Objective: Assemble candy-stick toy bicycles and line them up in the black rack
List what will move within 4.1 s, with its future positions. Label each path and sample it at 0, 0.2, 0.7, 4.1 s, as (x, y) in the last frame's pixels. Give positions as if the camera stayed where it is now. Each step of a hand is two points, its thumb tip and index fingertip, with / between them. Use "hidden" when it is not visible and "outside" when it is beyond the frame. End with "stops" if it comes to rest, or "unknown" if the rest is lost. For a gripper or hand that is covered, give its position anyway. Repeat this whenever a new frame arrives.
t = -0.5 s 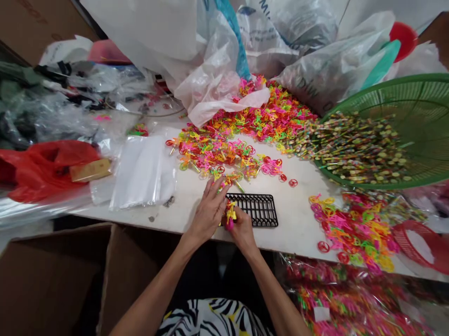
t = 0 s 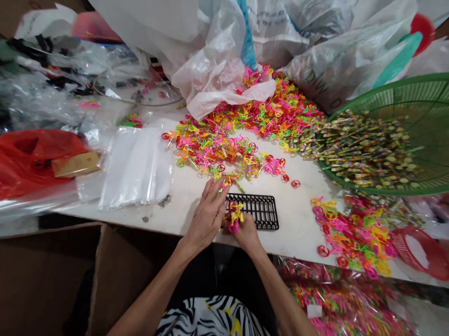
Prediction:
yellow and pink toy bicycle: (235, 217) (229, 219) (214, 214) hidden
left hand: (226, 202)/(233, 185) (226, 202)/(233, 185) (224, 209)/(226, 190) (228, 208)/(239, 196)
right hand: (225, 223)/(225, 227) (226, 223)/(225, 227) (228, 208)/(226, 207) (241, 217)/(241, 214)

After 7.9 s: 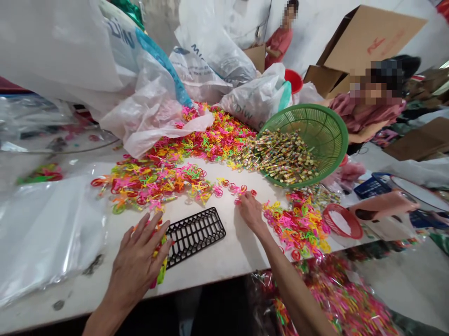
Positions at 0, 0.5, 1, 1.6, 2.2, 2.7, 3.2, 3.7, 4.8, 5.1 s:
pink toy bicycle with green wheel: (237, 190) (220, 187) (225, 192) (204, 213) (173, 213) (159, 215) (171, 213) (145, 220) hidden hidden
yellow toy bicycle with red wheel: hidden hidden hidden hidden hidden hidden hidden (192, 194) (205, 201) (216, 195)
left hand: (168, 243)/(170, 222) (167, 243)/(170, 222) (169, 242)/(169, 223) (163, 240)/(168, 221) (162, 240)/(167, 219) (162, 236)/(166, 215) (151, 236)/(158, 215) (166, 245)/(167, 220) (158, 242)/(164, 221) (159, 244)/(165, 222)
right hand: (242, 203)/(239, 200) (222, 191)/(222, 185) (231, 194)/(232, 193) (206, 223)/(206, 219) (181, 229)/(179, 227) (178, 223)/(177, 225) (173, 226)/(177, 224) (169, 231)/(169, 233) (207, 208)/(208, 206) (203, 203)/(205, 201)

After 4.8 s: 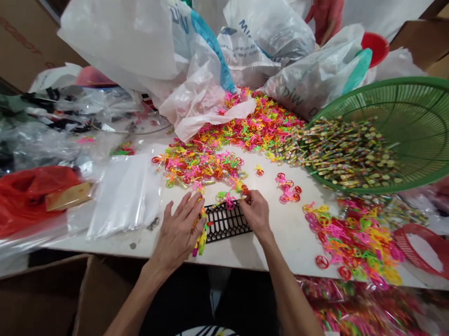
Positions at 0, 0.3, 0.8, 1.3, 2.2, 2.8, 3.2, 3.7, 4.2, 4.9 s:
yellow toy bicycle with red wheel: (243, 190) (254, 187) stops
pink toy bicycle with green wheel: (227, 199) (227, 199) (223, 196) (229, 186) (229, 196) (217, 202) (210, 208) (221, 205) (215, 204) (234, 195)
right hand: (246, 198)/(246, 195) (242, 192)/(244, 190) (218, 196)/(224, 198) (224, 197)/(220, 198) (230, 208)/(231, 207) (211, 206)/(212, 209) (209, 209)/(208, 210) (211, 207)/(217, 211) (212, 209)/(213, 213) (227, 200)/(225, 204)

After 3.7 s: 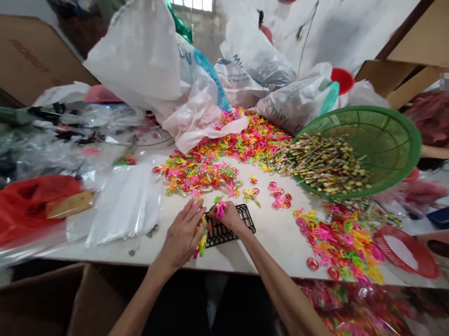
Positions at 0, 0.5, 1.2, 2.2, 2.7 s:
pink toy bicycle with green wheel: (220, 208) (214, 209) (231, 199) (225, 189) (225, 189)
right hand: (210, 211)/(216, 215) (210, 214)/(212, 218) (225, 205)/(223, 208) (215, 214)/(211, 217) (222, 211)/(218, 209)

